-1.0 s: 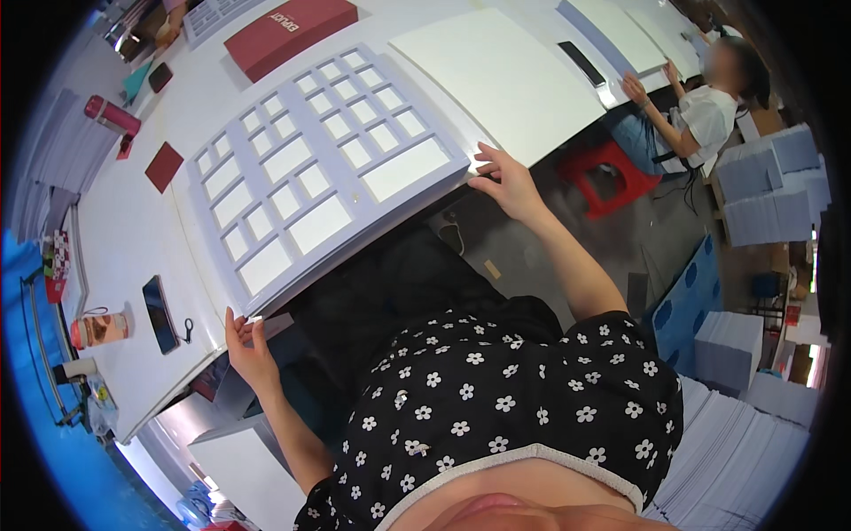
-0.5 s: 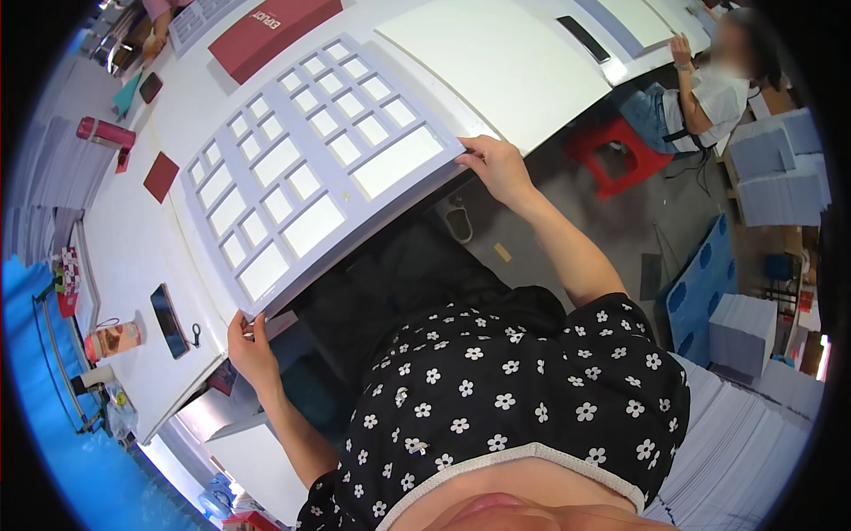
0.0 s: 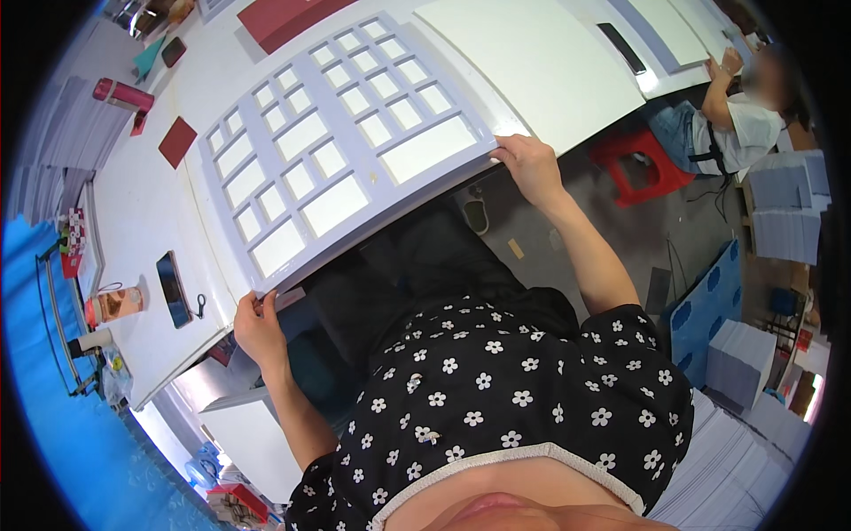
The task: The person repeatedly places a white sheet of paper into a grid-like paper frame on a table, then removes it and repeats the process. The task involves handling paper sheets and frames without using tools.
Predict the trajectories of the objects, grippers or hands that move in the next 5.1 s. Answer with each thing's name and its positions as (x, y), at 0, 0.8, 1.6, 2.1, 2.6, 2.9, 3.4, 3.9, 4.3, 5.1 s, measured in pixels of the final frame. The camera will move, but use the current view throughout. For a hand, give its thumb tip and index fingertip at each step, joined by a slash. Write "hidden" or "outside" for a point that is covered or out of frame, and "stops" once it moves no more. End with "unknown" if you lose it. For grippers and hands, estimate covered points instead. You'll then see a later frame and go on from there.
large white paper sheet: (535, 64) (543, 53) (555, 45) (537, 62) outside (289, 114) (327, 113) (325, 119) (330, 122) (318, 136)
left hand: (271, 293)/(257, 294) (208, 308)/(226, 323) (197, 327)/(214, 323) (210, 317)/(226, 319) (205, 300)/(226, 282) (181, 294)/(201, 259) (218, 262)/(204, 242) (222, 264)/(209, 250) (228, 265)/(216, 247) (233, 264)/(220, 248)
right hand: (495, 151)/(494, 139) (536, 154)/(555, 147) (587, 128)/(589, 130) (593, 150)/(586, 150) (539, 87)/(535, 82) (489, 107)/(473, 78) (477, 99)/(473, 81) (479, 134)/(471, 109) (481, 133)/(472, 109) (463, 195)/(456, 144)

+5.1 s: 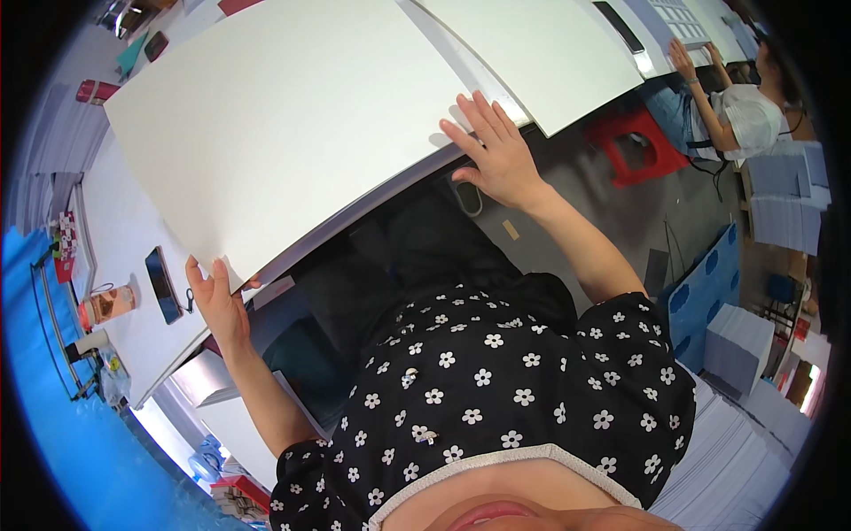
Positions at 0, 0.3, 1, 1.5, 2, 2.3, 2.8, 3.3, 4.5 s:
large white paper sheet: (293, 122) (288, 128) (288, 134) (287, 151) (293, 142) (293, 142) (298, 137) (312, 125) (310, 125)
left hand: (216, 259)/(203, 243) (219, 260)/(205, 245) (222, 257)/(210, 243) (233, 254)/(213, 236) (237, 254)/(221, 229) (238, 254)/(222, 230) (240, 263)/(224, 241) (227, 264)/(212, 243) (230, 269)/(211, 245)
right hand: (450, 177)/(441, 123) (459, 177)/(434, 139) (412, 218)/(373, 178) (413, 211)/(377, 179) unknown

